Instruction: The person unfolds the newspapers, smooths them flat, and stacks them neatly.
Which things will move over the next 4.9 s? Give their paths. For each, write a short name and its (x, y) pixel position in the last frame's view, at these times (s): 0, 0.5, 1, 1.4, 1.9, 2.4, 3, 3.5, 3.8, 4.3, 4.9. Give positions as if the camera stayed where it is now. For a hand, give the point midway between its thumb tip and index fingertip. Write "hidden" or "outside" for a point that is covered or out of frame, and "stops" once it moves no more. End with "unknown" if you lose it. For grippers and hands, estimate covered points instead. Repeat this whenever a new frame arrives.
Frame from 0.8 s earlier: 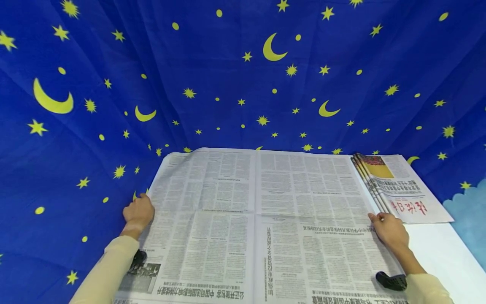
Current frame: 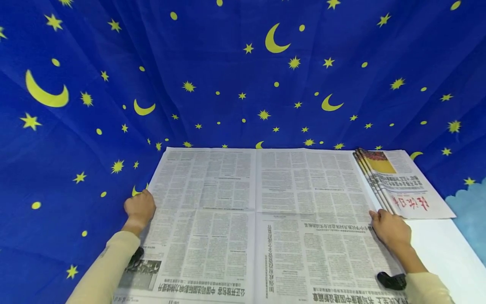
newspaper with red masthead: (406, 183) (406, 183) (406, 183) (406, 183) (406, 183) (405, 183) (400, 189) (392, 195) (386, 201) (368, 210) (354, 221)
left hand: (143, 199) (143, 198) (160, 194) (209, 187) (270, 183) (313, 190) (332, 198) (347, 205) (352, 200) (349, 207) (325, 204)
right hand: (376, 218) (377, 219) (379, 222) (380, 224) (390, 206) (390, 208) (390, 216) (387, 221) (379, 225) (361, 230) (339, 242)

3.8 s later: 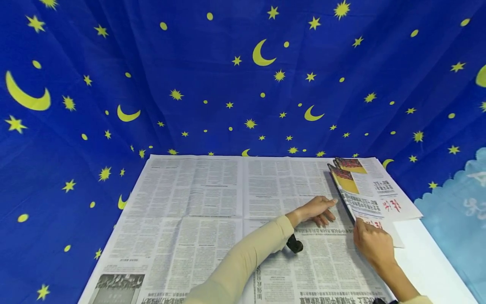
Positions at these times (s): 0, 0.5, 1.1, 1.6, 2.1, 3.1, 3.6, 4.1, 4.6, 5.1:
newspaper with red masthead: (364, 203) (349, 213) (337, 223) (319, 222) (303, 221) (274, 236) (268, 243) stops
left hand: (334, 204) (332, 211) (310, 208) (292, 212) (275, 212) (246, 224) (237, 227) (239, 200) stops
right hand: (360, 227) (344, 232) (324, 245) (320, 249) (330, 246) (303, 234) (292, 244) stops

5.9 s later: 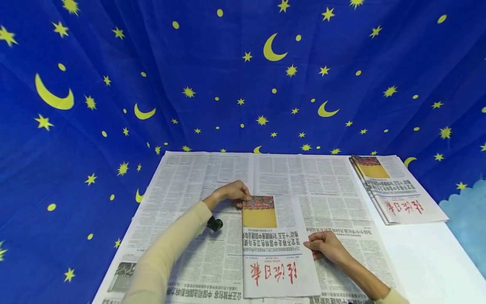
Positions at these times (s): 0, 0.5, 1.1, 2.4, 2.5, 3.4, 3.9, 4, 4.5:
newspaper with red masthead: (276, 244) (276, 241) (279, 238) (253, 251) (253, 251) (261, 246) stops
left hand: (249, 200) (247, 199) (244, 195) (219, 212) (214, 214) (208, 207) (203, 213) (201, 220) (203, 220)
right hand: (302, 245) (303, 242) (307, 234) (312, 237) (313, 237) (321, 247) stops

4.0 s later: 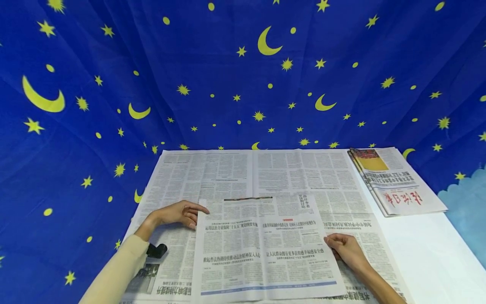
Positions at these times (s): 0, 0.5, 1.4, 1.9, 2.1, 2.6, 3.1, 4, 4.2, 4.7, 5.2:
newspaper with red masthead: (263, 245) (263, 246) (262, 245) (259, 244) (257, 244) (255, 243) (254, 244) (255, 244) (257, 241) (255, 225) (254, 209)
left hand: (200, 219) (202, 219) (202, 214) (201, 207) (201, 204) (199, 201) (197, 201) (195, 204) (193, 204) (189, 195) (191, 196)
right hand: (324, 243) (324, 243) (323, 239) (320, 242) (318, 242) (318, 248) (316, 255) (323, 250) (325, 240) (326, 214) (319, 186)

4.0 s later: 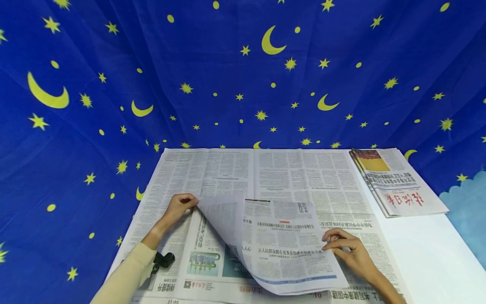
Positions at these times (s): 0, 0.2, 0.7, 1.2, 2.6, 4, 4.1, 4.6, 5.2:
newspaper with red masthead: (256, 243) (259, 240) (256, 224) (255, 208) (255, 201) (262, 206) stops
left hand: (196, 202) (195, 202) (190, 194) (193, 194) (202, 185) (204, 199) stops
right hand: (324, 250) (326, 240) (327, 214) (321, 186) (303, 189) (312, 211) stops

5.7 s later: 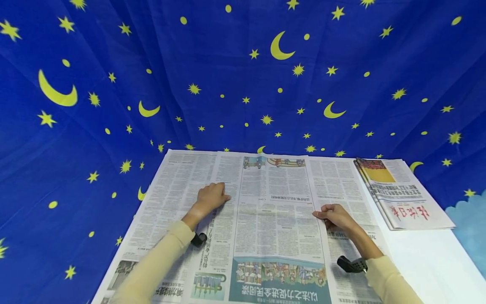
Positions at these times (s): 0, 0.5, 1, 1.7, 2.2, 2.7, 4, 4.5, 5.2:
newspaper with red masthead: (263, 212) (263, 212) (264, 212) (265, 211) (264, 212) (262, 212) (257, 213) (244, 213) (218, 215)
left hand: (225, 198) (290, 201) (315, 200) (320, 203) (315, 202) (309, 200) (273, 174) (222, 156) (160, 146)
right hand: (315, 216) (315, 220) (316, 218) (316, 217) (313, 215) (316, 212) (317, 217) (317, 218) (326, 219)

